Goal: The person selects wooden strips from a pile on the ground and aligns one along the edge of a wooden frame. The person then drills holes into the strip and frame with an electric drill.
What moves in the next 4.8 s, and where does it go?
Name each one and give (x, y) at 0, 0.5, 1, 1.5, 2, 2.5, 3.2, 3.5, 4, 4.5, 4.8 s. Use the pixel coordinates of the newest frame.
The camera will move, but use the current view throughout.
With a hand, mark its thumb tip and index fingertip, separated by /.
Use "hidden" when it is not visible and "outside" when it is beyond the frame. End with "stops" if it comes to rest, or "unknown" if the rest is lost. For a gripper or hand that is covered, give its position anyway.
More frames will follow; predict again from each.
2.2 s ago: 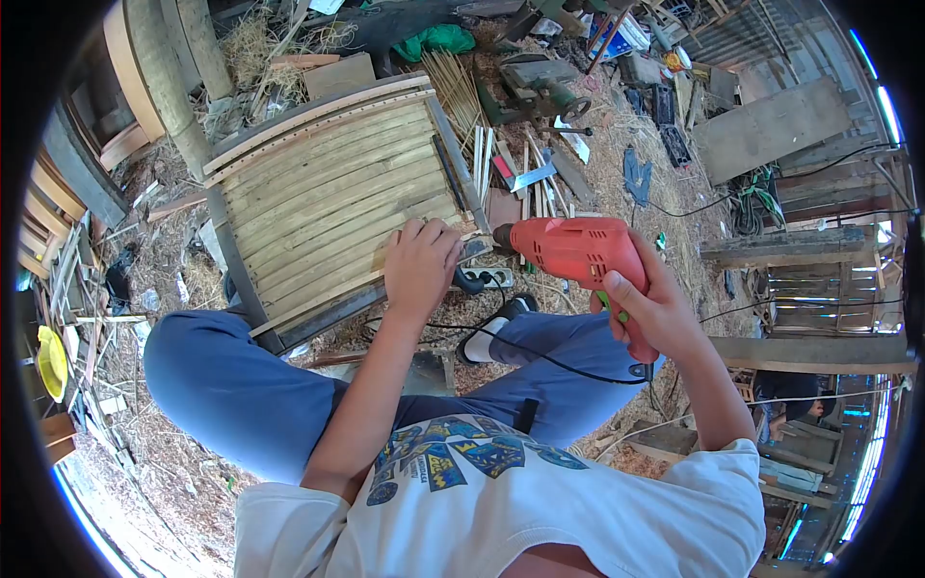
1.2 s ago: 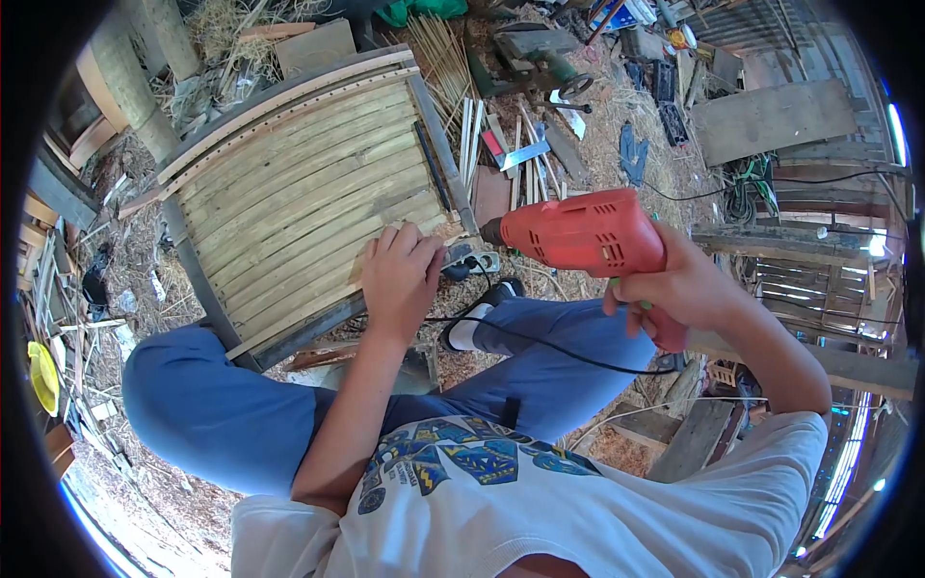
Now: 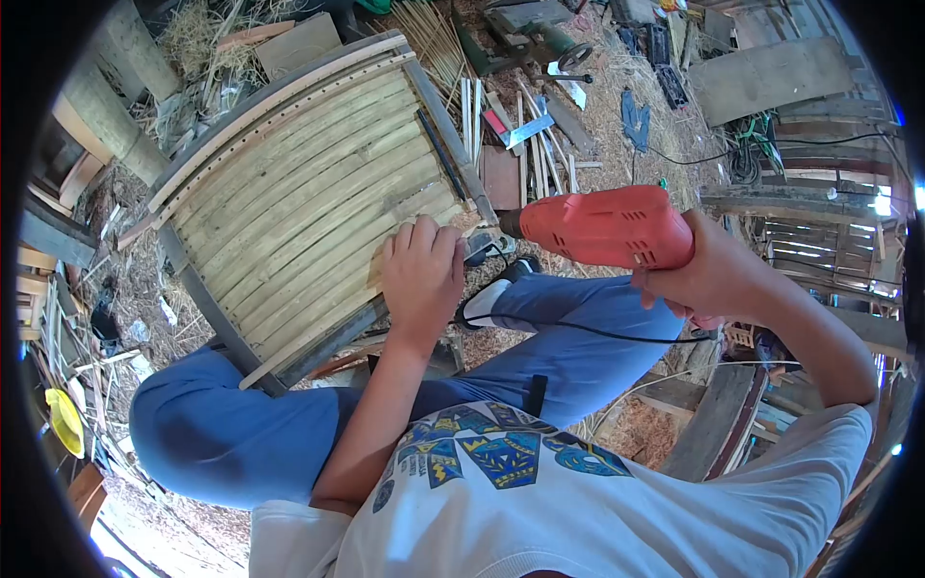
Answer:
right hand: (646, 280)/(655, 284) (621, 279)/(662, 270) (611, 260)/(657, 264) (614, 249)/(662, 279) (607, 266)/(660, 290) (610, 269)/(656, 293) (612, 272)/(659, 297) (612, 268)/(662, 296) (621, 253)/(663, 279) (614, 272)/(642, 285) (612, 267)/(656, 284)

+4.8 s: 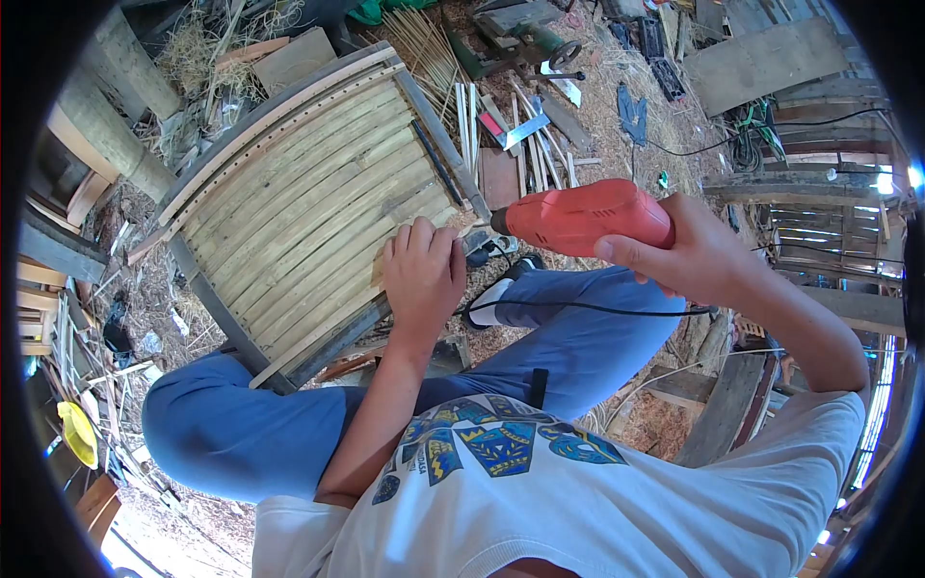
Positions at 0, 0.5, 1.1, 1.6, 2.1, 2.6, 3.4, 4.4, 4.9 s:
red electric drill: (590, 218) (588, 226) (588, 230) stops
right hand: (596, 253)/(645, 270) (594, 266)/(649, 261) (592, 279)/(641, 258) (594, 278)/(647, 248) (590, 292)/(639, 265) (589, 293)/(635, 272) (594, 284)/(632, 259) stops

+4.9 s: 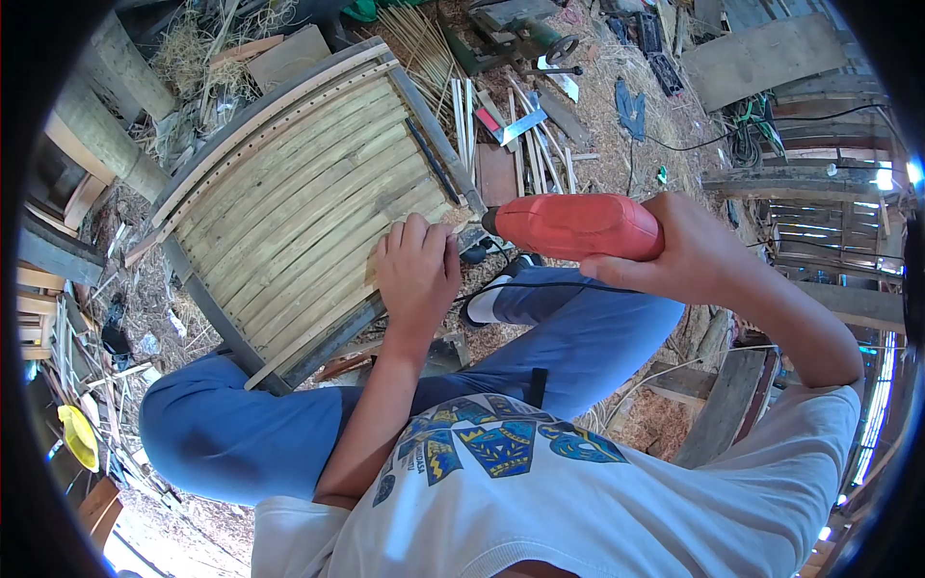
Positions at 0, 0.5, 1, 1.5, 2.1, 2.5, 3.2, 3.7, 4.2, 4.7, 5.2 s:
red electric drill: (581, 228) (580, 224) (582, 225) (602, 225) (662, 144) (627, 162) (613, 174) (612, 178) (604, 184) (608, 239) (607, 259)
thin light wooden strip: (351, 301) (352, 302) (352, 301) (355, 303) (368, 305) (382, 295) (391, 293) (396, 295) (385, 290) (371, 298) (354, 304)
left hand: (452, 241)/(448, 238) (452, 240)/(448, 238) (454, 241)/(448, 240) (454, 242)/(450, 242) (462, 239)/(455, 234) (462, 234)/(460, 222) (461, 240)/(476, 212) (466, 237)/(474, 216) (465, 234)/(461, 223) (458, 239)/(452, 229) (452, 242)/(448, 237)
right hand: (591, 279)/(627, 257) (591, 274)/(631, 258) (587, 281)/(637, 258) (601, 284)/(648, 274) (678, 165)/(642, 174) (643, 160)/(611, 175) (627, 176)/(596, 196) (625, 179)/(594, 200) (602, 205)/(591, 211) (615, 283)/(607, 274) (620, 317)/(617, 304)

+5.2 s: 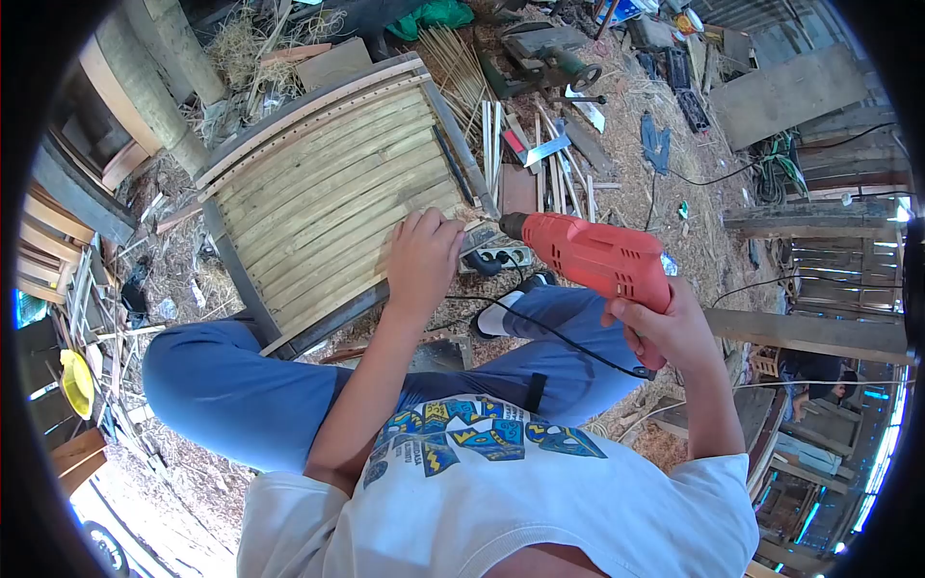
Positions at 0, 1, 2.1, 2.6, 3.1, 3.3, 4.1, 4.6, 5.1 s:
red electric drill: (601, 257) (589, 254) (587, 221) (568, 207) stops
right hand: (611, 312)/(610, 302) (598, 303)/(610, 315) (605, 269)/(623, 278) (597, 257)/(621, 264) (599, 265)/(632, 241) (598, 266)/(624, 253) (598, 260)/(617, 263) stops

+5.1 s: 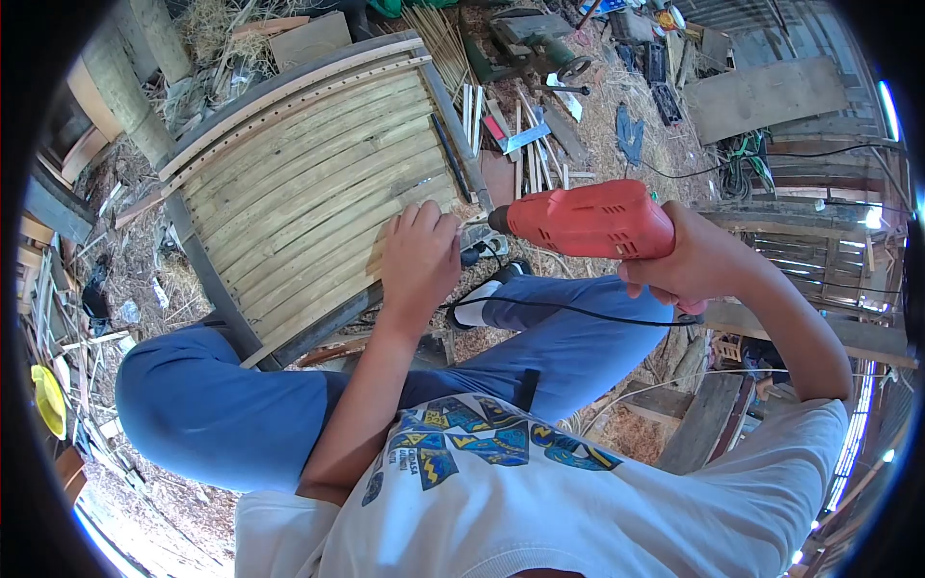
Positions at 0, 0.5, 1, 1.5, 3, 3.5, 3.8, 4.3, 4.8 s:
red electric drill: (594, 221) (592, 229) (590, 233) (589, 227) (582, 232) stops
right hand: (626, 276)/(638, 273) (617, 284)/(640, 263) (618, 283)/(632, 271) (622, 277)/(634, 253) (622, 270)/(628, 254) (610, 279)/(633, 245) (610, 281)/(632, 244) (607, 280)/(631, 247) (617, 268)/(631, 247)

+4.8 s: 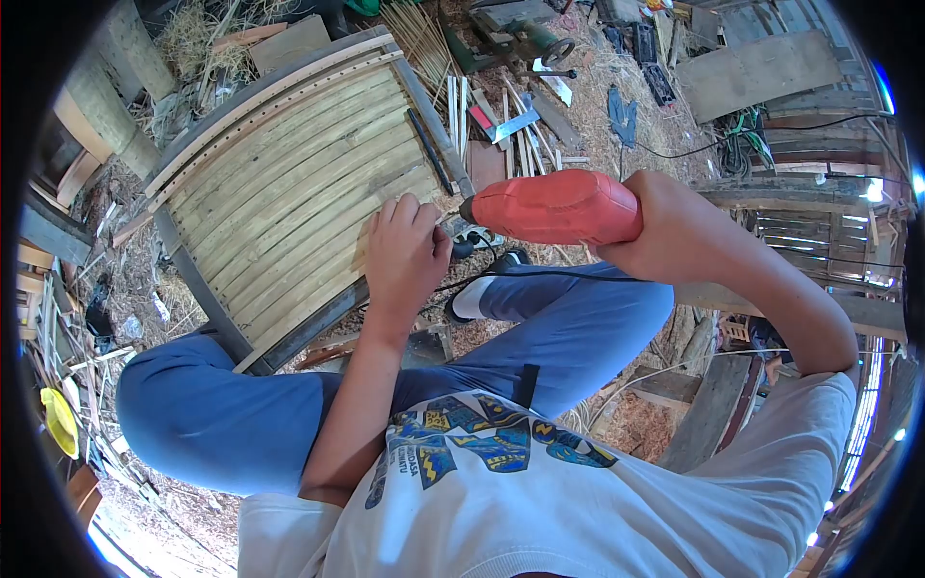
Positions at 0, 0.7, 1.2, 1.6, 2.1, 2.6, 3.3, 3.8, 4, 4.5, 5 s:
red electric drill: (559, 208) (557, 210) (558, 213) (592, 209) (619, 210) (633, 215) (615, 232) (578, 236) stops
left hand: (438, 233)/(433, 225) (437, 231)/(433, 225) (437, 232)/(433, 226) (435, 233)/(433, 220) (436, 241)/(452, 221) (436, 243)/(461, 216) (436, 240)/(435, 217) (431, 236)/(428, 224) stops
right hand: (601, 249)/(616, 225) (601, 245)/(616, 229) (603, 254)/(617, 239) (634, 267)/(644, 247) (642, 265)/(653, 264) (648, 272)/(659, 262) (635, 290)/(643, 282) (604, 297)/(609, 282) (601, 296)/(608, 283) stops

